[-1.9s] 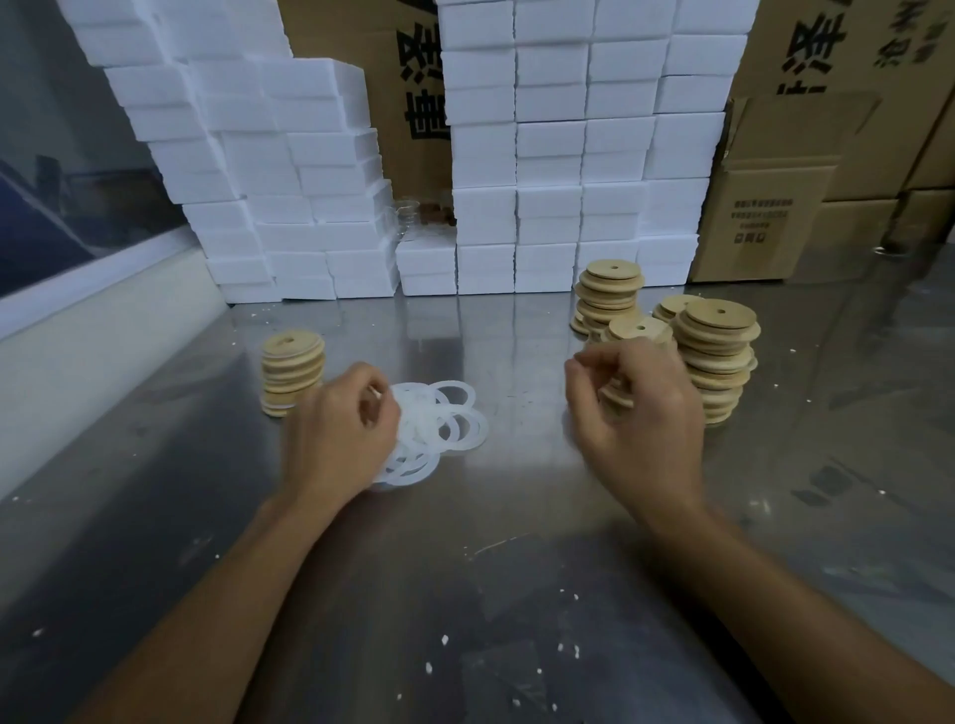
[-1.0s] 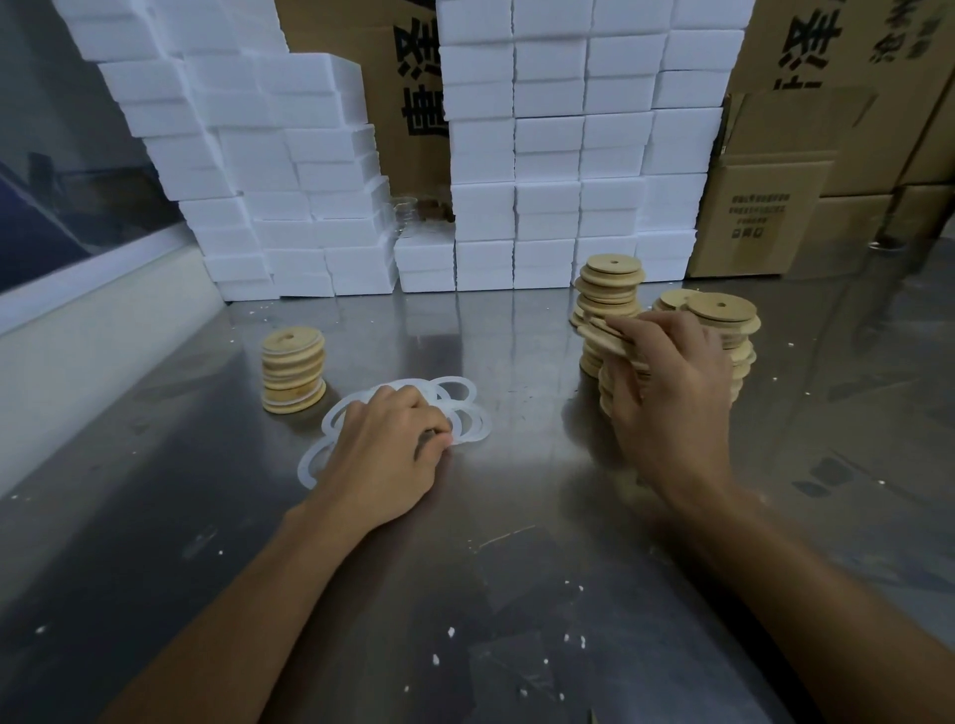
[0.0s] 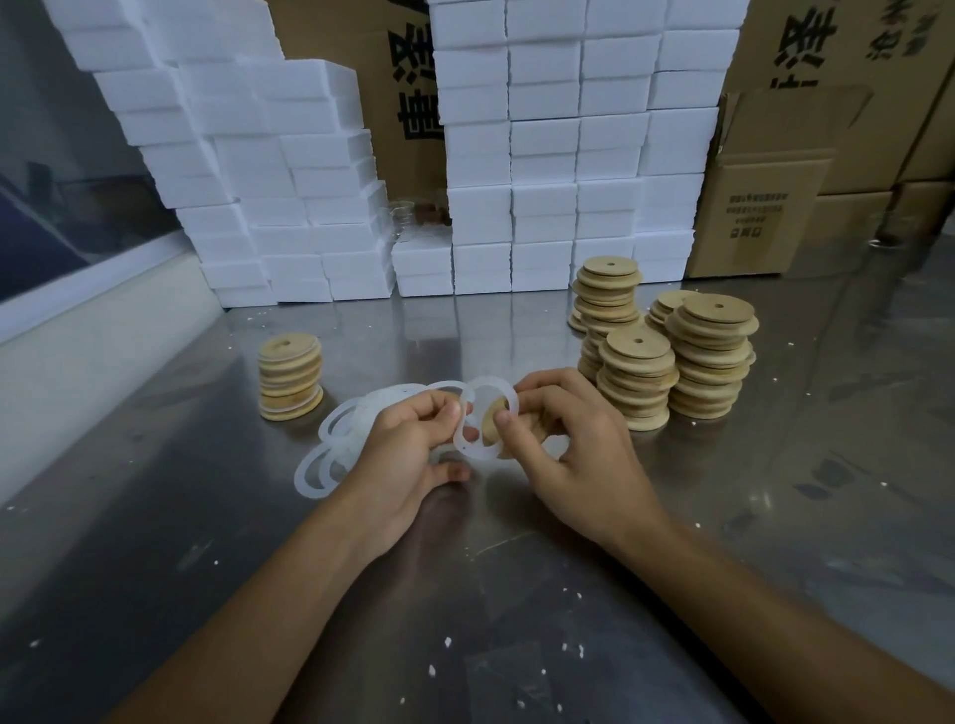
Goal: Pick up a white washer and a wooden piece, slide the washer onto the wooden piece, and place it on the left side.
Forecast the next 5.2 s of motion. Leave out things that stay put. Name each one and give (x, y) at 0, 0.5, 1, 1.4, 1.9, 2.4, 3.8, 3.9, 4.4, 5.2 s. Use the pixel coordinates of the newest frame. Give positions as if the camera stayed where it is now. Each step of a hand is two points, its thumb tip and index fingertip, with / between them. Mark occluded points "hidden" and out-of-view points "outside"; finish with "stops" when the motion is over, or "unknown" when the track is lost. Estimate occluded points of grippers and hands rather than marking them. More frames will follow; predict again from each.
round wooden lid: (510, 421) (511, 435) (495, 428) (490, 426) (487, 428) (489, 425) (495, 431) (499, 432) (507, 413) (512, 428)
white ring washer: (485, 417) (485, 424) (494, 427) (490, 431) (487, 437) (490, 434) (495, 440) (499, 441) (506, 420) (514, 433)
left hand: (456, 403)/(480, 409) (480, 419)/(483, 418) (475, 413)/(471, 408) (461, 410)/(464, 409) (455, 422)/(457, 422) (454, 426)/(456, 431) (465, 425)/(466, 427) (471, 426)/(470, 427) (489, 423)/(476, 426) (490, 435)/(481, 424)
right hand: (503, 412)/(506, 412) (510, 419)/(513, 417) (520, 408)/(522, 412) (521, 415)/(523, 419) (518, 423)/(521, 426) (521, 427)/(522, 424) (529, 418)/(527, 426) (530, 414)/(530, 422) (521, 396)/(524, 385) (536, 401)/(536, 409)

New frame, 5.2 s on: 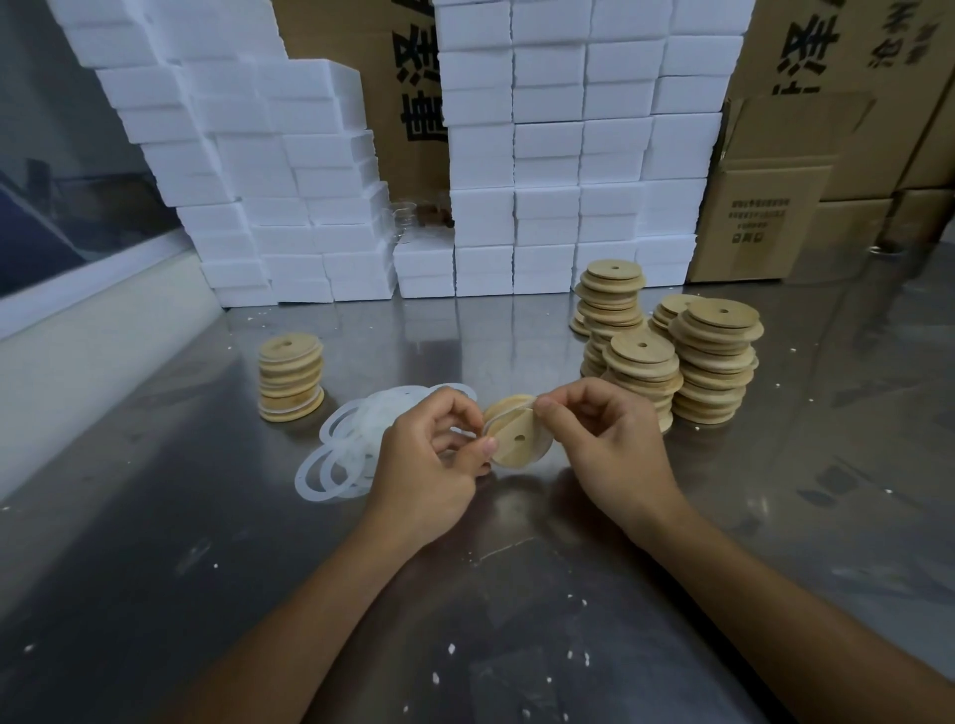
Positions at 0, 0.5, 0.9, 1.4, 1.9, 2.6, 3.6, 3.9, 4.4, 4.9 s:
round wooden lid: (516, 431) (508, 436) (509, 435) (502, 435) (505, 432) (497, 429) (500, 415) (515, 440) (430, 357) (259, 320)
white ring washer: (518, 436) (508, 439) (508, 440) (502, 438) (504, 434) (497, 431) (500, 416) (514, 441) (430, 360) (259, 321)
left hand: (493, 438)/(484, 427) (485, 424)/(483, 425) (496, 423)/(486, 408) (495, 428)/(497, 409) (486, 430)/(479, 422) (470, 419)/(473, 413) (474, 423)/(463, 421) (486, 423)/(477, 428) (389, 369)/(394, 378) (245, 336)/(249, 341)
right hand: (540, 405)/(540, 412) (525, 413)/(524, 416) (523, 415)/(520, 410) (526, 422)/(520, 418) (530, 414)/(531, 419) (525, 412)/(529, 427) (523, 416)/(536, 410) (535, 409)/(528, 410) (546, 391)/(541, 396) (536, 399)/(534, 413)

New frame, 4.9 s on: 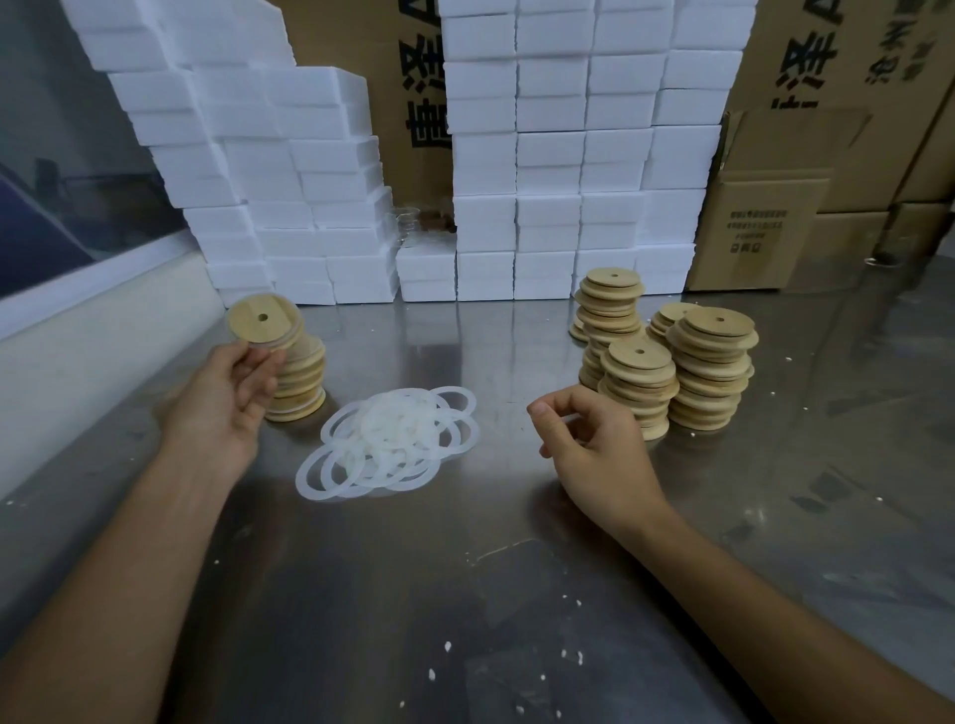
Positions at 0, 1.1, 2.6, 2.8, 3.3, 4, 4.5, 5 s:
round wooden lid: (264, 321) (342, 325) stops
round wooden lid: (637, 357) (634, 358) (568, 402) (565, 402) (537, 401) (504, 440) (504, 434) (482, 435)
white ring washer: hidden hidden (425, 432) (441, 441) (477, 423) (507, 431) (506, 425) (482, 438)
left hand: (249, 336)/(254, 341) (374, 399)/(361, 426) (402, 399)/(408, 415) (426, 397)/(438, 411) (442, 388)/(460, 401) (466, 409)/(480, 419) (468, 400)/(478, 407) (445, 397)/(459, 401)
right hand: (534, 403)/(532, 416) (594, 390)/(618, 333) (566, 412)/(551, 397) (564, 408)/(547, 396) (515, 407)/(509, 393) (513, 410)/(496, 410) (524, 405)/(522, 407) (503, 427)/(498, 425)

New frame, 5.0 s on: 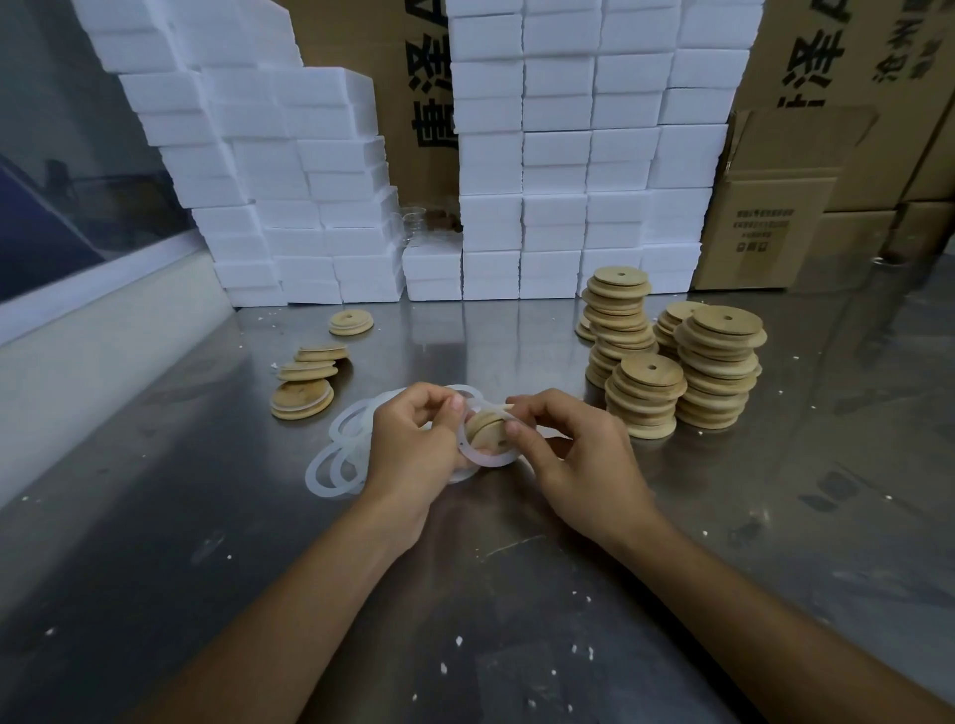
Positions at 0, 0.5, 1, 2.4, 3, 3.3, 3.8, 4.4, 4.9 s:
round wooden lid: (491, 433) (506, 434) (507, 435) (505, 411) (500, 408) (500, 406) (488, 426) (492, 420) (495, 411)
white ring washer: (491, 436) (506, 435) (507, 435) (505, 419) (500, 411) (500, 405) (488, 426) (494, 423) (497, 415)
left hand: (453, 395)/(467, 399) (483, 412)/(487, 419) (476, 419)/(478, 427) (490, 399)/(484, 372) (477, 403)/(476, 388) (475, 405)/(474, 396) (482, 404)/(484, 390) (474, 404)/(477, 395) (471, 397)/(472, 397)
right hand: (511, 425)/(507, 423) (523, 417)/(520, 412) (530, 413)/(527, 415) (531, 401)/(529, 391) (535, 400)/(534, 398) (531, 401)/(536, 399) (524, 424)/(522, 422) (530, 425)/(530, 425) (528, 424)/(528, 427)

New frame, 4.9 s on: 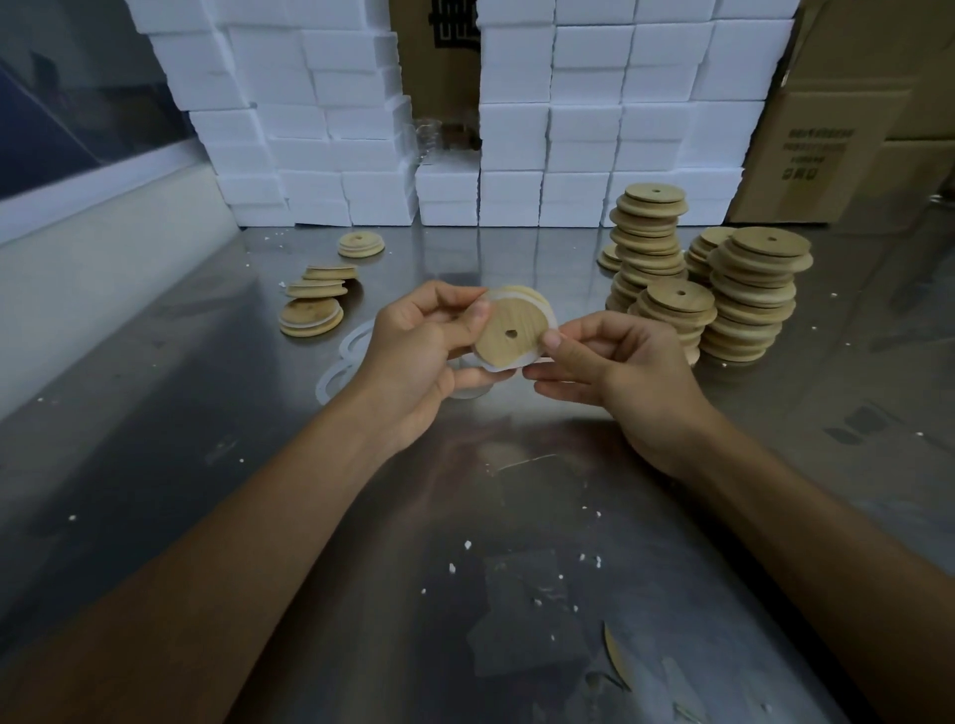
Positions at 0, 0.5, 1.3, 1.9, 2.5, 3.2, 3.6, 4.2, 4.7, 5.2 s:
round wooden lid: (512, 327) (511, 328) (519, 349) (517, 359) (513, 359) (514, 364) (515, 364) (514, 364) (522, 359) (524, 362)
white ring washer: (513, 331) (512, 332) (520, 347) (517, 361) (513, 364) (514, 367) (515, 367) (514, 368) (522, 367) (524, 369)
left hand: (487, 313)/(488, 311) (484, 318)/(488, 315) (503, 329)/(524, 296) (507, 338)/(520, 331) (520, 346)/(495, 354) (493, 346)/(495, 343) (490, 340)/(495, 340) (487, 346)/(480, 345) (489, 361)/(488, 360) (502, 343)/(500, 344)

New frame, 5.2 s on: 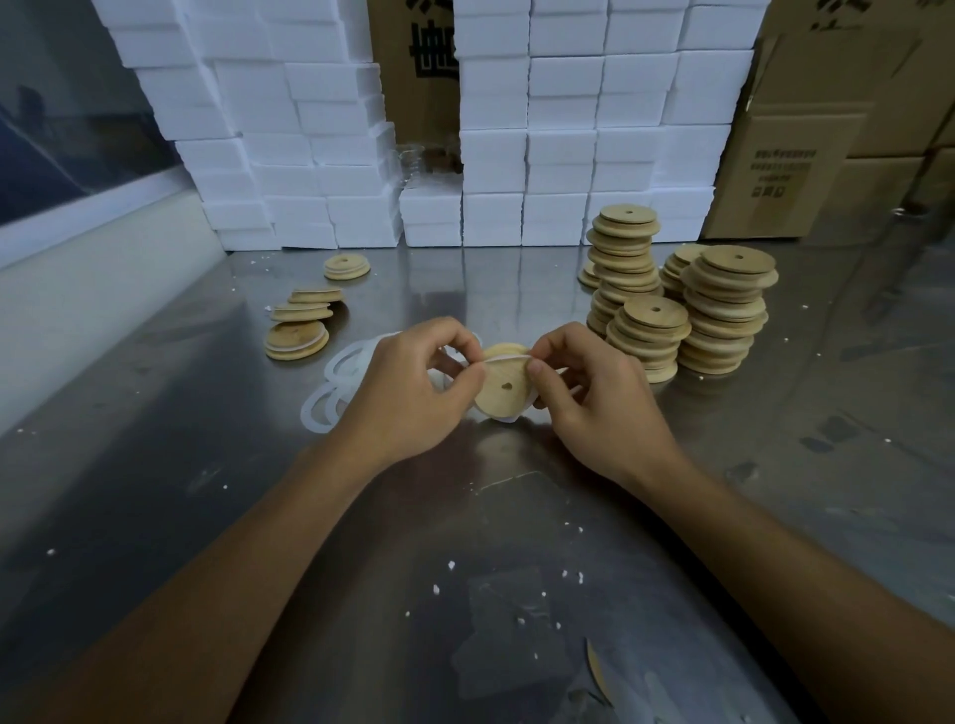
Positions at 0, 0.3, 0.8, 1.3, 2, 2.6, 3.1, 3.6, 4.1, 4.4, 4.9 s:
round wooden lid: (506, 381) (507, 383) (502, 385) (501, 373) (503, 376) (496, 377) (492, 376) (508, 356) (511, 361) (501, 356) (501, 358)
white ring washer: (506, 388) (507, 389) (502, 390) (501, 379) (503, 382) (496, 380) (492, 379) (508, 360) (511, 363) (501, 357) (501, 359)
left hand: (484, 362)/(482, 364) (495, 356)/(494, 360) (479, 357)/(475, 365) (478, 374)/(474, 366) (488, 368)/(485, 368) (477, 369)/(475, 367) (467, 372)/(465, 363) (503, 360)/(501, 350) (496, 357)/(496, 350) (489, 353)/(484, 348) (484, 351)/(478, 346)
right hand: (533, 363)/(532, 361) (523, 361)/(527, 360) (527, 363)/(535, 369) (526, 370)/(527, 362) (532, 378)/(523, 372) (523, 374)/(521, 369) (522, 378)/(520, 371) (529, 358)/(521, 344) (540, 359)/(532, 352) stops

